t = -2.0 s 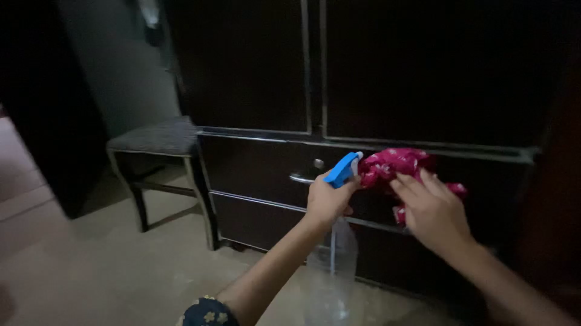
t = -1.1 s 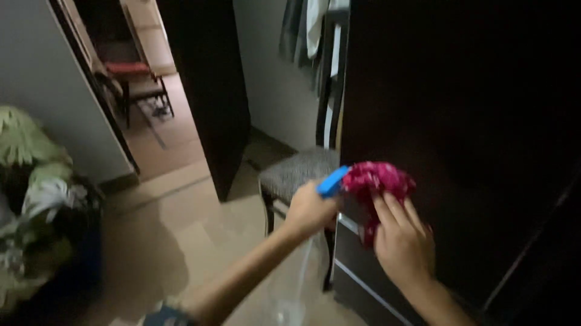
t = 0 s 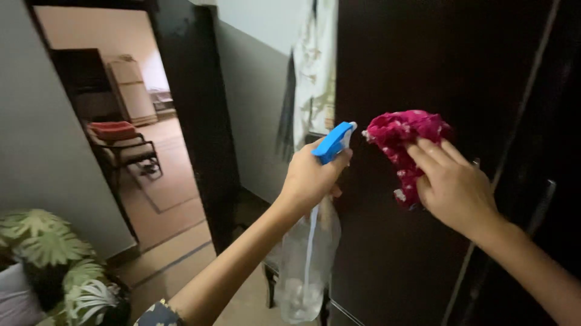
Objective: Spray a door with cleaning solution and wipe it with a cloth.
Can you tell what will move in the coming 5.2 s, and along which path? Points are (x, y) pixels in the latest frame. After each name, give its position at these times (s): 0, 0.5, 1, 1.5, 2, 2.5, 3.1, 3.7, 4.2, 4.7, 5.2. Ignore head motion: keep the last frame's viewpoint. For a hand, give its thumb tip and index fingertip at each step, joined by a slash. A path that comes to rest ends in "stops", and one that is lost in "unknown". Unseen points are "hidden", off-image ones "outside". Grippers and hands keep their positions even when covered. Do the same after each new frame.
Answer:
clear spray bottle with blue trigger: (311, 231) (269, 213) (244, 182) (204, 186) (175, 156) (173, 135) (158, 132) (117, 123) (94, 119) (94, 114) (98, 102)
pink patterned cloth: (406, 140) (335, 108) (308, 100) (252, 112) (219, 98) (196, 90) (176, 95) (141, 93) (113, 94) (91, 88) (122, 78)
dark brown panelled door: (195, 127) (195, 127) (195, 127) (195, 127) (195, 127) (195, 127) (205, 112) (186, 112) (171, 110) (155, 101) (158, 89)
left hand: (349, 151)/(344, 154) (300, 142)/(293, 143) (250, 135)/(247, 138) (206, 141)/(203, 145) (185, 124)/(185, 122) (175, 107)/(174, 109) (159, 104)/(156, 103) (119, 99)/(115, 100) (92, 97)/(88, 99) (90, 92)/(85, 96) (92, 74)/(90, 81)
right hand: (421, 178)/(414, 148) (345, 138)/(338, 104) (315, 121)/(310, 98) (257, 125)/(253, 105) (223, 110)/(220, 94) (196, 99)/(197, 84) (172, 104)/(175, 90) (136, 105)/(141, 91) (117, 106)/(112, 91) (105, 98)/(89, 85) (132, 88)/(118, 74)

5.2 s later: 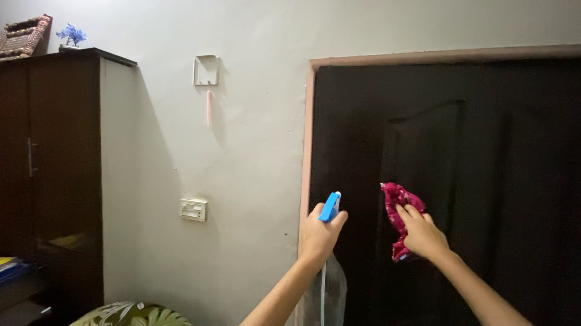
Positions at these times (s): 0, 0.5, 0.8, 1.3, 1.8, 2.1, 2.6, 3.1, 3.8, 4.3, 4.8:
clear spray bottle with blue trigger: (325, 276) (392, 267) (468, 282) (579, 281) (443, 283) (363, 267) (346, 230) (339, 186) (330, 171) (332, 182) (335, 188)
pink patterned cloth: (401, 213) (475, 224) (534, 245) outside (565, 259) (502, 244) (437, 191) (371, 139) (373, 110) (364, 125) (360, 139)
dark brown panelled door: (463, 240) (475, 242) stops
left hand: (343, 213)/(334, 222) (408, 201)/(399, 212) (487, 216)/(480, 226) outside (451, 222)/(435, 229) (370, 213)/(362, 219) (352, 183)/(347, 188) (344, 147)/(340, 132) (340, 143)/(337, 131) (342, 156)/(338, 144) (342, 159)/(337, 147)
right hand: (412, 238)/(398, 204) (488, 252)/(471, 215) (538, 273)/(534, 235) outside (561, 286)/(565, 248) (501, 266)/(503, 233) (433, 208)/(438, 182) (367, 157)/(370, 130) (363, 121)/(367, 103) (355, 140)/(354, 122) (354, 156)/(349, 139)

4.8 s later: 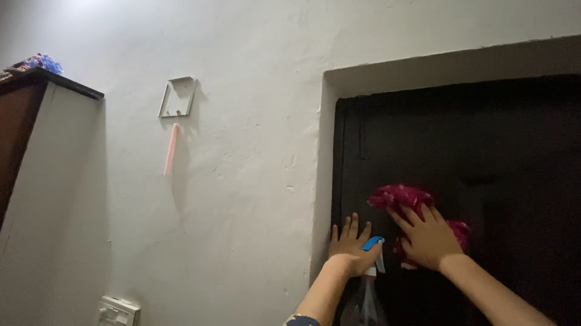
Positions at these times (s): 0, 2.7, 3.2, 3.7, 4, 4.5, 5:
clear spray bottle with blue trigger: (368, 299) outside outside outside outside outside outside
pink patterned cloth: (410, 208) hidden outside (530, 190) (429, 208) (517, 170) (506, 176)
left hand: (379, 244)/(368, 221) outside outside (521, 294)/(511, 263) (500, 290)/(470, 256) (501, 296)/(486, 270) (497, 297)/(485, 270)

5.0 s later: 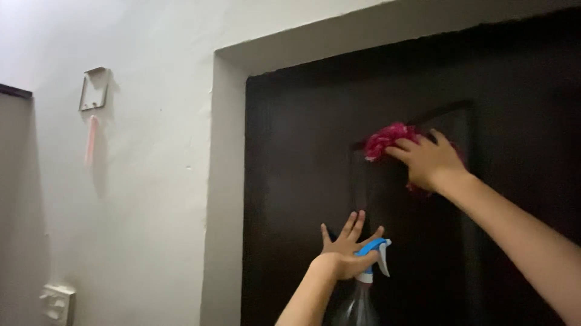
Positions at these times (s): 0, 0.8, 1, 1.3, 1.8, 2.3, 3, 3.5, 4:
clear spray bottle with blue trigger: (360, 306) (361, 319) (368, 321) outside outside outside outside outside outside
pink patterned cloth: (399, 145) (484, 182) (572, 177) (576, 204) (449, 242) outside outside outside outside
dark brown panelled door: (481, 258) (481, 258) (481, 258) (481, 258) (481, 258) (481, 258) (481, 258) outside outside
left hand: (381, 254)/(383, 232) (382, 261)/(380, 236) (384, 262)/(380, 235) (394, 258)/(380, 235) outside outside outside outside outside
right hand: (409, 181)/(387, 149) (487, 230)/(469, 191) (557, 226)/(554, 187) (523, 235)/(549, 194) (448, 282)/(436, 249) outside outside outside outside

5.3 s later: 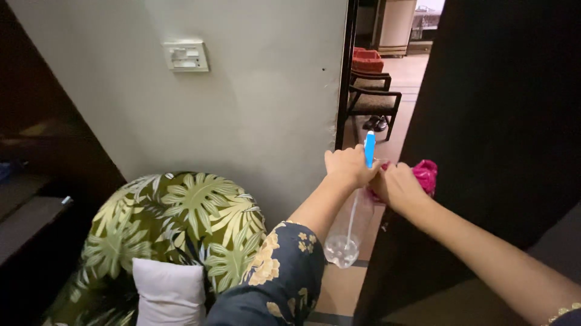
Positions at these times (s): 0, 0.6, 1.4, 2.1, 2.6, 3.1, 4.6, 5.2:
clear spray bottle with blue trigger: (351, 213) (379, 242) (516, 202) outside outside outside outside outside
pink patterned cloth: (419, 178) (504, 180) outside outside outside hidden hidden hidden
dark brown panelled door: (477, 131) (565, 138) outside outside outside stops
left hand: (379, 163)/(359, 157) (434, 186)/(411, 182) outside outside outside unknown
right hand: (378, 186)/(379, 182) (443, 183)/(454, 180) outside outside outside unknown

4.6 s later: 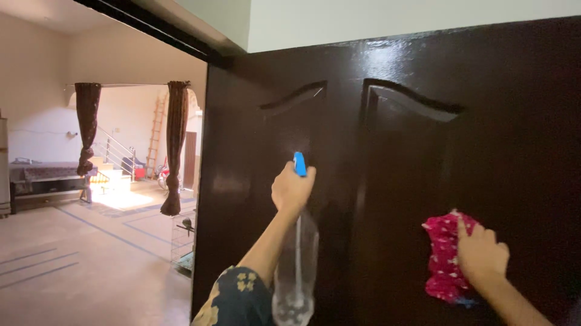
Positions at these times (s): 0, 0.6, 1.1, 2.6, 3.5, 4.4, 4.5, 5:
clear spray bottle with blue trigger: (297, 246) (278, 271) (296, 301) outside hidden hidden hidden hidden
pink patterned cloth: (449, 255) (464, 262) (468, 266) outside outside hidden hidden hidden
left hand: (311, 170)/(303, 177) (288, 192)/(281, 205) (345, 232)/(338, 240) outside outside unknown
right hand: (462, 251)/(463, 217) (469, 268)/(484, 227) (484, 266)/(488, 223) outside outside unknown

